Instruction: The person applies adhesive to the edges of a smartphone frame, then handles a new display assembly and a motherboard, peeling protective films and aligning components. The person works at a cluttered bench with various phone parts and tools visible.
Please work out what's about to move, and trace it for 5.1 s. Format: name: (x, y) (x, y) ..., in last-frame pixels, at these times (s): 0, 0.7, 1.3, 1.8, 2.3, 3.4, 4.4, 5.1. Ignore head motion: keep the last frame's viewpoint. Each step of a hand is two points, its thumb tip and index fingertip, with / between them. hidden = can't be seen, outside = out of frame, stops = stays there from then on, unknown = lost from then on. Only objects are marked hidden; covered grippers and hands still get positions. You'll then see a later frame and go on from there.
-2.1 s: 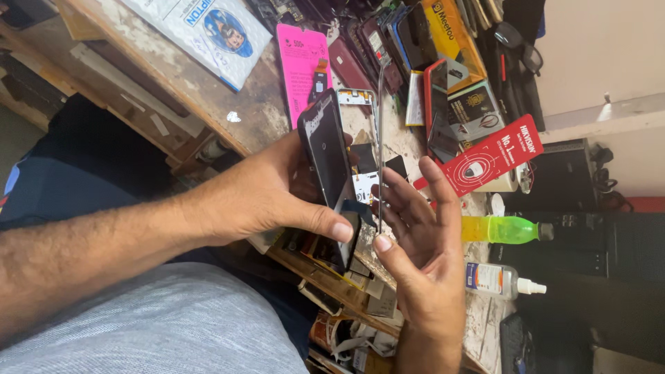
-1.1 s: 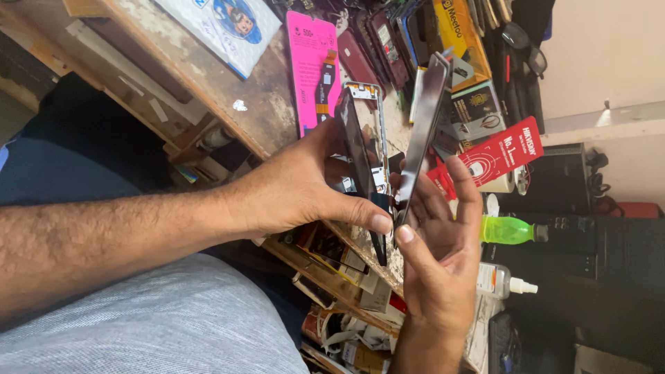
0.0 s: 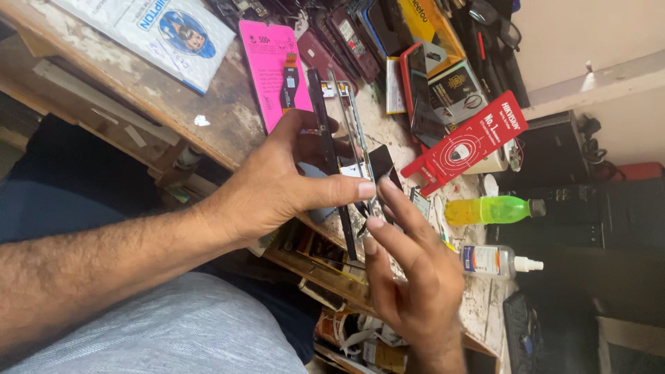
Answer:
phone frame with motherboard: (331, 164) (336, 171) (343, 175) (344, 179) (336, 179) (411, 161) (376, 180) (349, 181)
new display with blue-filmed flex cable: (353, 154) (359, 165) (355, 168) (352, 173) (346, 174) (428, 174) (380, 181) (359, 179)
left hand: (362, 191)/(339, 126) (372, 204)/(354, 137) (375, 217)/(359, 142) (374, 218)/(359, 142) (359, 235)/(358, 131) (440, 210)/(392, 124) (391, 216)/(401, 128) (352, 231)/(385, 146)
right hand: (370, 235)/(375, 214) (382, 242)/(380, 230) (382, 251)/(377, 239) (377, 274)/(401, 218) (347, 267)/(373, 203) (411, 249)/(417, 196) (353, 255)/(380, 211) (326, 260)/(355, 215)

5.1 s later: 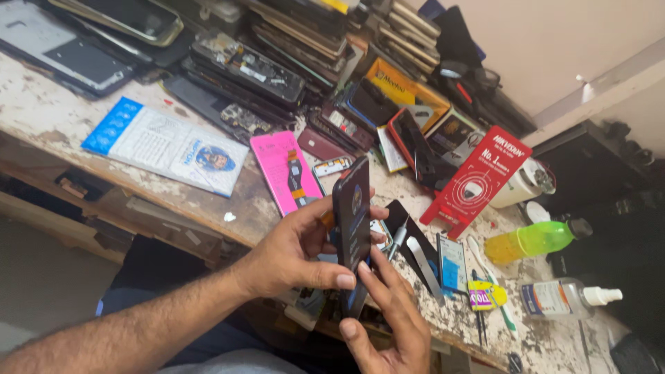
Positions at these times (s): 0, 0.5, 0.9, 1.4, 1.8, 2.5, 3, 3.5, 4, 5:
phone frame with motherboard: (346, 239) (386, 228) (355, 245) (351, 232) (349, 239) (338, 250) (337, 253) (336, 255) (333, 258) (336, 272)
new display with blue-filmed flex cable: (354, 235) (383, 237) (360, 251) (348, 285) (353, 286) (342, 288) (342, 292) (344, 289) (343, 284) (347, 292)
left hand: (347, 282)/(369, 202) (361, 238)/(358, 192) (341, 254)/(355, 226) (336, 240)/(339, 230) (336, 246)/(338, 205) (336, 300)/(345, 254) (337, 311)/(346, 255) (341, 312)/(341, 276) (338, 304)/(335, 293) (334, 324)/(330, 316)
right hand: (344, 316)/(363, 269) (395, 303)/(383, 272) (388, 283)/(412, 255) (360, 310)/(362, 301) (371, 318)/(372, 301) (361, 300)/(359, 286) (351, 322)/(352, 291) (356, 307)/(356, 284) (354, 303)/(354, 282) (372, 282)/(374, 274)

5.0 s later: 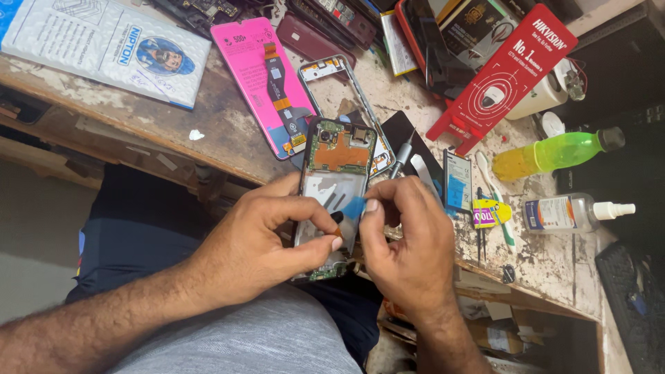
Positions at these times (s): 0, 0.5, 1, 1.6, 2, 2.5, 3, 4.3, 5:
phone frame with motherboard: (332, 195) (328, 213) (327, 216) (338, 208) (330, 221) (332, 209) (326, 216) (341, 209) (337, 183)
new display with blue-filmed flex cable: (345, 216) (339, 221) (332, 238) (332, 233) (324, 238) (329, 241) (323, 257) (328, 249) (336, 228)
left hand: (331, 250)/(326, 241) (335, 234)/(321, 240) (322, 257)/(309, 259) (309, 277)/(303, 260) (308, 274)/(306, 255) (284, 255)/(300, 188) (317, 241)/(336, 205) (322, 271)/(339, 201) (293, 171)/(355, 183)
right hand: (373, 204)/(376, 196) (363, 217)/(365, 210) (340, 247)/(347, 226) (359, 221)/(367, 218) (342, 231)/(355, 222) (329, 244)/(343, 234) (332, 246)/(341, 233) (335, 250)/(342, 241) (345, 231)/(357, 226)

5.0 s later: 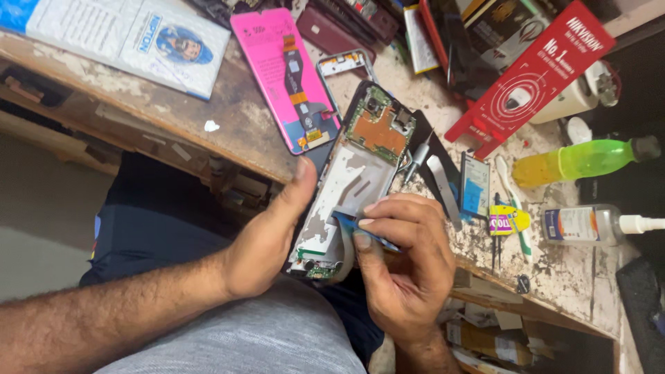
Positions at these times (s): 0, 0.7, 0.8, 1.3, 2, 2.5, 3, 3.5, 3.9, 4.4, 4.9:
phone frame with motherboard: (351, 182) (351, 136) (353, 137) (344, 165) (339, 199) (337, 207) (337, 210) (338, 207) (333, 209) (332, 213) (346, 203)
new display with blue-filmed flex cable: (348, 229) (365, 167) (368, 166) (346, 189) (335, 226) (332, 234) (334, 232) (337, 229) (331, 235) (320, 277) (336, 232)
left hand: (307, 167)/(370, 183) (339, 138)/(381, 120) (341, 140)/(382, 118) (332, 176)/(371, 190) (325, 245)/(357, 223) (325, 251)/(355, 236) (325, 252)/(348, 249) (322, 250)/(349, 239) (316, 252)/(346, 236) (320, 262)/(344, 251) (333, 257)/(350, 241)
right hand: (357, 232)/(370, 227) (367, 266)/(425, 261) (369, 265)/(421, 259) (391, 196)/(408, 164) (355, 229)/(349, 193) (353, 242)/(346, 214) (351, 254)/(346, 229) (347, 244)/(368, 209) (347, 250)/(338, 218) (342, 259)/(341, 237) (339, 239)/(355, 228)

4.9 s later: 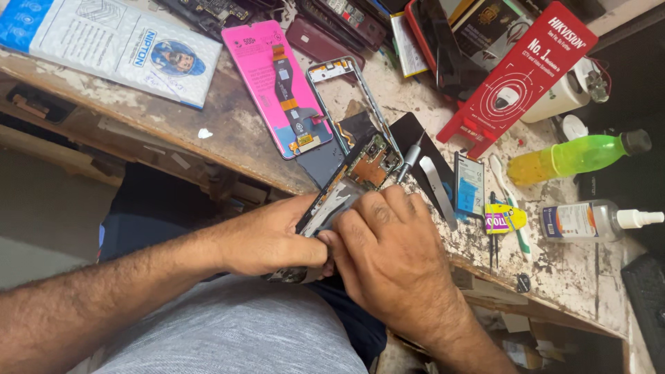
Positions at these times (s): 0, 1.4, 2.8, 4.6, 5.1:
phone frame with motherboard: (336, 203) (340, 200) (310, 197) hidden outside
new display with blue-filmed flex cable: (326, 231) (323, 233) (309, 224) hidden (97, 4)
left hand: (324, 256)/(341, 240) (319, 262)/(348, 216) (302, 251)/(329, 221) unknown
right hand: (328, 237)/(343, 226) (349, 243)/(336, 218) (326, 210)/(337, 205) outside unknown

